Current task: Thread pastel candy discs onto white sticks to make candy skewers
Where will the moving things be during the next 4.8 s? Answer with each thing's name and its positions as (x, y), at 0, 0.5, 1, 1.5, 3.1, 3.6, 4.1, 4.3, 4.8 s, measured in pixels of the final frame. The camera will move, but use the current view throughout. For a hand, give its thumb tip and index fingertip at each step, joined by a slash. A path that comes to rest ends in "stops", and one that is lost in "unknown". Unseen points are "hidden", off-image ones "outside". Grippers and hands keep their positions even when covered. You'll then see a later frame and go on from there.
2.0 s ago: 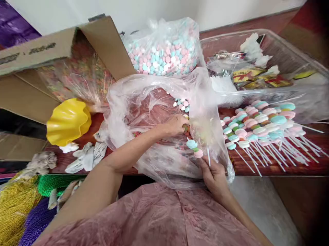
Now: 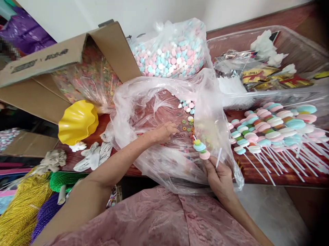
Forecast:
candy skewer with blue and pink discs: (203, 152) (188, 155) (189, 158) (182, 155) hidden hidden hidden hidden hidden
white skewer stick: hidden hidden hidden hidden hidden hidden hidden (198, 151) (191, 151)
yellow-green gummy ring: (197, 142) (180, 147) (181, 149) (177, 148) hidden hidden hidden hidden hidden
left hand: (173, 133)/(178, 135) (176, 147)/(175, 137) (176, 147)/(177, 142) (174, 149)/(170, 137) (177, 109)/(171, 113) (183, 109)/(183, 111) (189, 111)/(190, 111) (185, 114)/(188, 113) (175, 140)/(176, 132)
right hand: (204, 161)/(205, 170) (193, 165)/(192, 170) (196, 172)/(193, 176) (191, 170)/(183, 169) unknown

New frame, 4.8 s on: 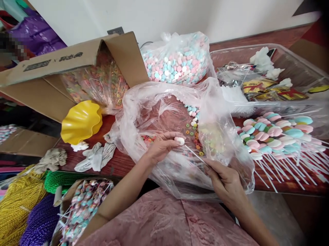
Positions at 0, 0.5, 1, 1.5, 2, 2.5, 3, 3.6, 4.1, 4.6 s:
white skewer stick: (196, 155) (193, 158) (192, 161) (191, 161) (188, 167) (187, 168) (200, 160) (215, 152) (199, 155) (207, 154)
white candy disc: (179, 141) (179, 146) (176, 150) (178, 153) (178, 155) (177, 156) (188, 162) (216, 151) (201, 155) (209, 156)
left hand: (182, 144)/(182, 136) (183, 149)/(185, 142) (180, 152)/(181, 147) (180, 155)/(184, 149) (182, 156)/(184, 151) (179, 159)/(184, 153) (192, 173)/(197, 161) (194, 142)/(197, 142) (193, 150)/(189, 146) (185, 140)/(183, 144)
right hand: (207, 167)/(198, 161) (207, 172)/(197, 163) (206, 173)/(196, 164) (205, 174)/(196, 166) (194, 178)/(186, 168) (191, 177)/(184, 169) (190, 175)/(183, 179) (214, 161)/(216, 173) (207, 168)/(202, 169) (213, 168)/(208, 170)

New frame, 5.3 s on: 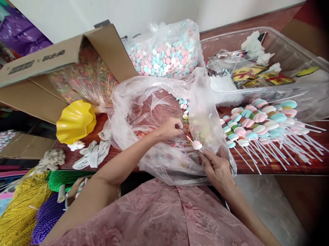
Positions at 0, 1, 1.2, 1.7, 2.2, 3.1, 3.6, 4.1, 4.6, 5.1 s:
white skewer stick: (196, 145) (183, 148) (185, 149) (187, 152) (184, 148) (189, 148) (198, 140) (200, 141) (178, 147) (178, 152)
white candy disc: (197, 146) (184, 148) (185, 149) (183, 149) (185, 148) (187, 146) (199, 140) (200, 141) (178, 146) (179, 152)
orange gummy ring: hidden hidden hidden hidden (169, 143) (179, 143) (195, 137) (195, 138) (173, 143) (173, 149)
pale pink candy disc: hidden hidden hidden hidden hidden hidden hidden (184, 107) (164, 140) (159, 142)
left hand: (181, 132)/(181, 131) (168, 143)/(171, 144) (169, 144)/(172, 145) (175, 150)/(180, 151) (171, 142)/(171, 140) (183, 143)/(184, 138) (188, 111)/(185, 113) (186, 107)/(187, 109) (166, 142)/(165, 135) (162, 145)/(157, 136)
right hand: (203, 156)/(197, 155) (193, 159)/(188, 157) (195, 159)/(189, 157) (194, 160)/(188, 157) (193, 159)/(186, 153) (193, 156)/(187, 151) (198, 149)/(195, 154) (202, 151)/(197, 146) (184, 155)/(177, 152) (184, 162)/(179, 158)

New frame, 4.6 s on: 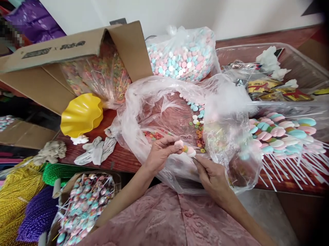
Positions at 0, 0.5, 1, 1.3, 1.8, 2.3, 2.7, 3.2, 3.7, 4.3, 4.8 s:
white skewer stick: (191, 153) (191, 159) (190, 160) (189, 160) (187, 155) (189, 159) (197, 158) (202, 157) (218, 151) (218, 152) (202, 156)
white candy disc: (191, 152) (192, 159) (191, 159) (189, 159) (187, 154) (189, 157) (197, 156) (203, 157) (219, 152) (219, 153) (203, 157)
orange gummy ring: (185, 148) (185, 155) (185, 155) (183, 154) (181, 149) hidden hidden hidden hidden hidden hidden
pale pink candy disc: (179, 144) (174, 146) (181, 147) (180, 147) (177, 142) (187, 149) (197, 151) (202, 153) (216, 143) (216, 144) (197, 148)
left hand: (182, 147)/(179, 139) (178, 149)/(172, 140) (182, 152)/(183, 147) (181, 150)/(184, 147) (183, 145)/(183, 139) (186, 149)/(189, 145) (198, 150)/(200, 147) (202, 148)/(207, 147) (191, 123)/(192, 124) (196, 128)/(199, 129) (191, 141)/(186, 132)
right hand: (197, 162)/(190, 158) (198, 169)/(192, 165) (197, 171)/(189, 166) (193, 173)/(186, 170) (192, 166)/(185, 162) (191, 165)/(184, 170) (196, 161)/(191, 169) (202, 162)/(193, 160) (217, 156)/(216, 170) (215, 159)/(214, 171) (203, 165)/(198, 166)

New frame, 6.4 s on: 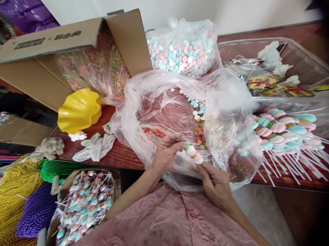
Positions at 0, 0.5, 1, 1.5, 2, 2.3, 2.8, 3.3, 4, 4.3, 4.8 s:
white skewer stick: (197, 158) (199, 159) (203, 157) (216, 147) (214, 150) (218, 150) (195, 152) (193, 155) (189, 158) (190, 153) (184, 157)
white candy disc: (198, 159) (199, 159) (203, 157) (217, 148) (214, 150) (219, 151) (197, 153) (195, 157) (190, 158) (191, 153) (185, 157)
pale pink candy disc: (191, 152) (193, 153) (199, 152) (213, 142) (211, 144) (215, 145) (190, 147) (188, 151) (184, 150) (184, 148) (180, 150)
green gummy ring: (186, 147) (189, 148) (198, 147) (210, 138) (207, 140) (212, 140) (185, 145) (182, 147) (181, 146) (180, 143) (178, 147)
white candy disc: hidden hidden hidden hidden hidden (195, 125) (175, 139) (175, 141) (179, 142) (175, 140) (177, 143)
left hand: (185, 145)/(181, 136) (191, 151)/(186, 139) (202, 149)/(195, 136) (197, 113)/(198, 114) (195, 120)/(197, 121) (195, 129)/(200, 126) (179, 143)/(177, 135) (178, 145)/(173, 137) (178, 145)/(181, 143) (177, 142)/(172, 128) (175, 138)/(178, 141)
right hand: (200, 167)/(193, 166) (201, 165)/(193, 165) (205, 160)/(199, 164) (215, 153)/(213, 163) (213, 156)/(213, 166) (216, 157)/(215, 167) (196, 158)/(193, 162) (197, 164)/(193, 166) (191, 165)/(187, 171) (191, 160)/(186, 162) (185, 162)/(180, 166)

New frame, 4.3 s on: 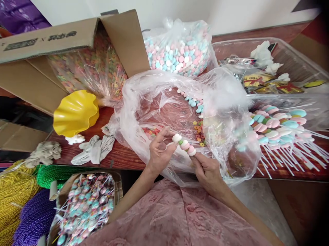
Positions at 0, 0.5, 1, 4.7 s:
left hand: (178, 140)/(173, 127) (177, 136)/(179, 139) (182, 125)/(184, 135) (171, 132)/(176, 134)
right hand: (193, 157)/(188, 160) (187, 160)/(182, 164) (194, 161)/(191, 168) (219, 137)/(211, 146)

